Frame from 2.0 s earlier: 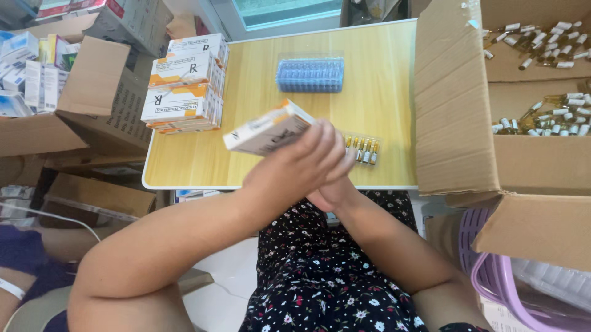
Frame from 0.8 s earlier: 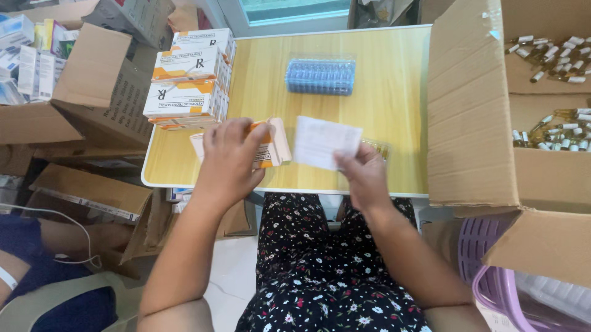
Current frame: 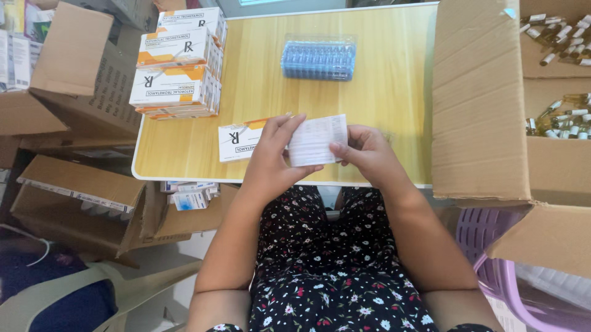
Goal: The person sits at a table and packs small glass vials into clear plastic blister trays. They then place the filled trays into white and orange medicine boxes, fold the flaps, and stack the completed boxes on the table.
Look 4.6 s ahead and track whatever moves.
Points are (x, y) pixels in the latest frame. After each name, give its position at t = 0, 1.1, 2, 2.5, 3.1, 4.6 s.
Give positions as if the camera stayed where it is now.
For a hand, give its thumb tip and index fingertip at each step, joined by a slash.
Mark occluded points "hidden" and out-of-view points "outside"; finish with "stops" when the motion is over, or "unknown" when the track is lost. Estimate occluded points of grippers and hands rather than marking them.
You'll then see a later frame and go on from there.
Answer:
white and orange medicine box: (254, 139) (254, 139) (254, 139) (254, 139) (259, 140) (272, 138)
clear blister tray of amber vials: hidden (318, 146) (319, 146) (336, 129) (368, 120) (366, 112)
folded white paper leaflet: (318, 140) (311, 165) (310, 147) (309, 139) (343, 122) (336, 112)
left hand: (319, 169)/(301, 119) (304, 173)/(283, 117) (289, 148)/(307, 135) (304, 146)/(303, 131) (295, 161)/(289, 125) (320, 149)/(314, 136)
right hand: (334, 144)/(330, 143) (326, 168)/(325, 123) (330, 166)/(322, 126) (348, 138)/(372, 98) (361, 123)/(362, 112) (352, 114)/(363, 104)

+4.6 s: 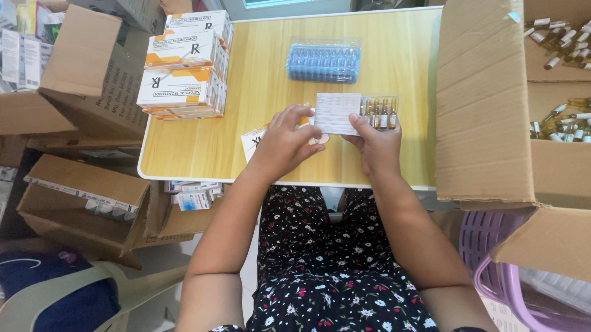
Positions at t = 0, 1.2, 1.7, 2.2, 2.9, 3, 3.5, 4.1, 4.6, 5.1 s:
white and orange medicine box: (275, 139) (318, 130) (319, 122) (332, 124) (330, 124) (331, 123) (325, 127) stops
left hand: (322, 150)/(316, 137) (358, 139)/(331, 111) (353, 126)/(300, 115) (329, 125)/(301, 105) (324, 125)/(304, 107) (324, 125)/(307, 109) (321, 124)/(301, 101) (313, 110)/(316, 102) (311, 113)/(312, 106) (307, 119)/(313, 111)
right hand: (355, 116)/(365, 105) (358, 119)/(346, 102) (336, 129)/(347, 111) (355, 109)/(368, 101) (349, 93)/(355, 82) (349, 86)/(349, 85) (343, 105)/(346, 101) (348, 112)/(343, 102) (346, 111)/(352, 107) (346, 122)/(351, 116)

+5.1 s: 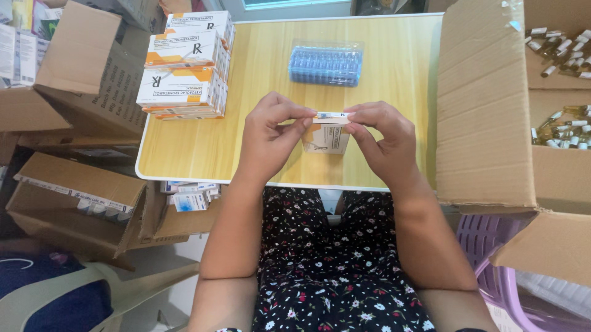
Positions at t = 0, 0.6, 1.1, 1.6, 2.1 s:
left hand: (309, 120)/(314, 112) (308, 120)/(313, 111) (312, 129)/(315, 116) (317, 130)/(312, 117) (319, 128)/(315, 116)
right hand: (348, 124)/(354, 117) (351, 120)/(353, 118) (343, 131)/(351, 124) (325, 126)/(331, 116) (338, 112)/(342, 111)

